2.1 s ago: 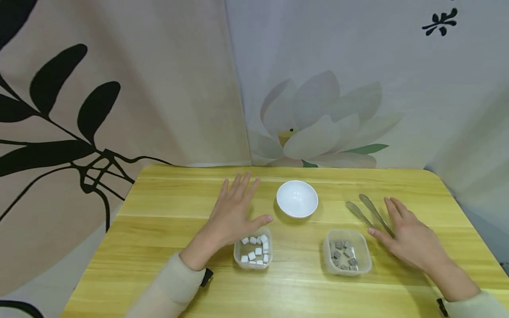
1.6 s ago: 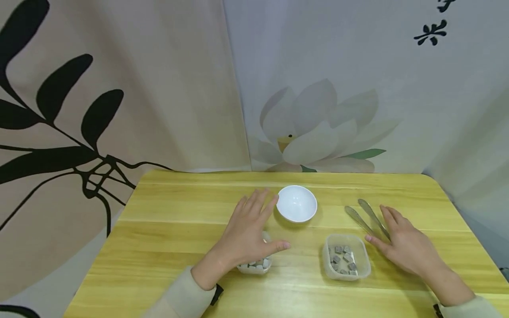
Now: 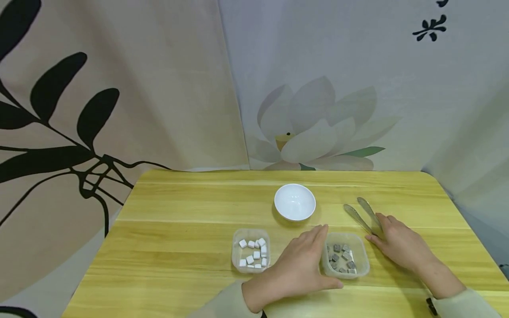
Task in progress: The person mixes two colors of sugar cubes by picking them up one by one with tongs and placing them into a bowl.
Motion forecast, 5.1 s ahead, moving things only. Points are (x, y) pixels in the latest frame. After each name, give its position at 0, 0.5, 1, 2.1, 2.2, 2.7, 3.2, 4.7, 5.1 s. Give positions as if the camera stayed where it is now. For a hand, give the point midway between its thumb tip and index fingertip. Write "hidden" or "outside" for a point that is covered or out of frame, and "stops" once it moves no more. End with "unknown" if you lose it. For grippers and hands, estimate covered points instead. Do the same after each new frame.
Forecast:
metal tongs: (367, 221) (368, 221) (370, 221) (376, 218) (377, 218) (388, 215) (396, 221) (385, 254) (378, 257)
left hand: (329, 253) (330, 252) (332, 254) (341, 255) (341, 255) (334, 256) (331, 257) (334, 258) (335, 259)
right hand: (367, 226) (370, 227) (373, 226) (378, 222) (379, 221) (389, 220) (395, 225) (386, 256) (376, 259)

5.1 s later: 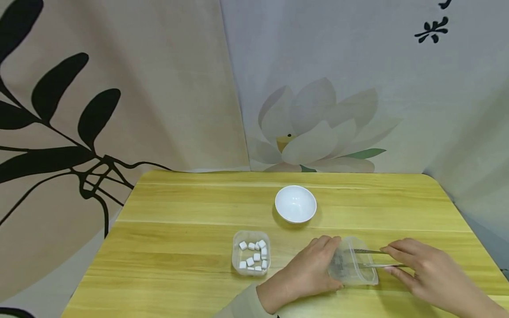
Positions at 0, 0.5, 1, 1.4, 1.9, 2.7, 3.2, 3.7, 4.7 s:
metal tongs: (379, 260) (373, 261) (370, 261) (369, 261) (376, 258) (394, 248) (363, 214) (334, 204) (377, 215)
brown sugar cube: hidden hidden hidden hidden hidden (360, 242) (330, 209) (306, 203) (292, 208)
right hand: (377, 262) (373, 264) (369, 263) (368, 262) (380, 261) (404, 254) (369, 220) (335, 208) (376, 218)

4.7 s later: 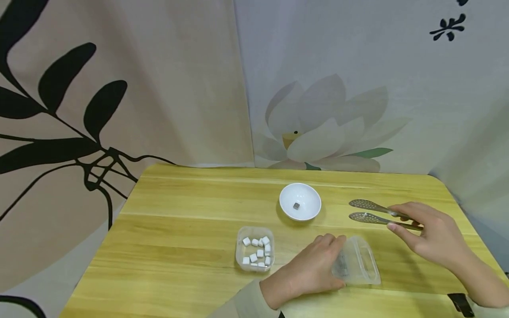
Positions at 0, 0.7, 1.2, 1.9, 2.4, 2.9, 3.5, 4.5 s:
metal tongs: (383, 216) (403, 247) (385, 261) (373, 265) (377, 261) (393, 256) (404, 239) (343, 202)
brown sugar cube: hidden hidden hidden hidden hidden hidden (367, 235) (315, 200)
right hand: (382, 219) (401, 250) (384, 263) (375, 268) (378, 264) (397, 260) (406, 245) (345, 205)

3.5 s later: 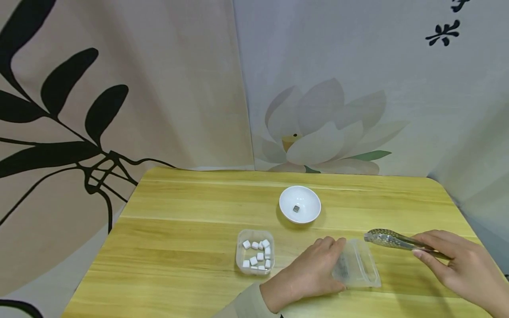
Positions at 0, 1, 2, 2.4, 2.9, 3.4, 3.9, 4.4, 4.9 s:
metal tongs: (403, 242) (342, 204) (384, 223) (404, 243) (396, 256) (379, 261) (376, 261) stops
brown sugar cube: (367, 238) (314, 202) (294, 211) stops
right hand: (405, 248) (344, 208) (382, 226) (403, 247) (393, 260) (377, 264) (373, 265) stops

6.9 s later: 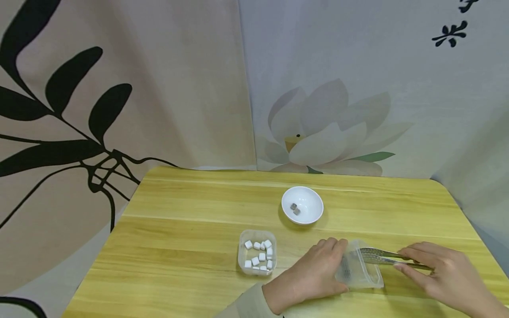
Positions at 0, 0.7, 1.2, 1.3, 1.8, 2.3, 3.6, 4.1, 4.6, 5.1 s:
metal tongs: (392, 259) (408, 241) (362, 210) (355, 207) (356, 207) (394, 226) (381, 259) stops
brown sugar cube: hidden (367, 232) (330, 205) (324, 203) (299, 213) stops
right hand: (393, 263) (404, 246) (362, 216) (356, 213) (355, 212) (393, 231) (378, 262) stops

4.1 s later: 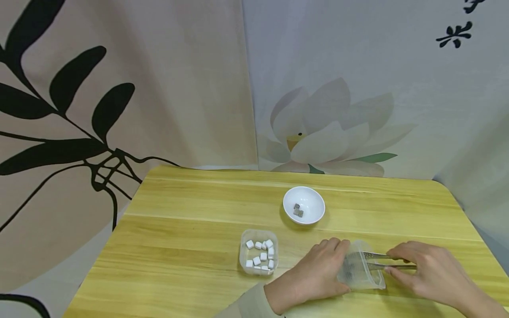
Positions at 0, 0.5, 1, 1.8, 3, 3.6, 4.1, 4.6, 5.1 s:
metal tongs: (381, 261) (379, 260) (379, 261) (378, 260) (394, 265) (414, 258) (385, 220) (342, 201) (383, 217)
brown sugar cube: hidden hidden hidden hidden hidden (372, 254) (348, 216) (312, 203) (305, 216)
right hand: (377, 265) (376, 263) (375, 263) (377, 264) (390, 269) (415, 261) (385, 224) (342, 205) (380, 217)

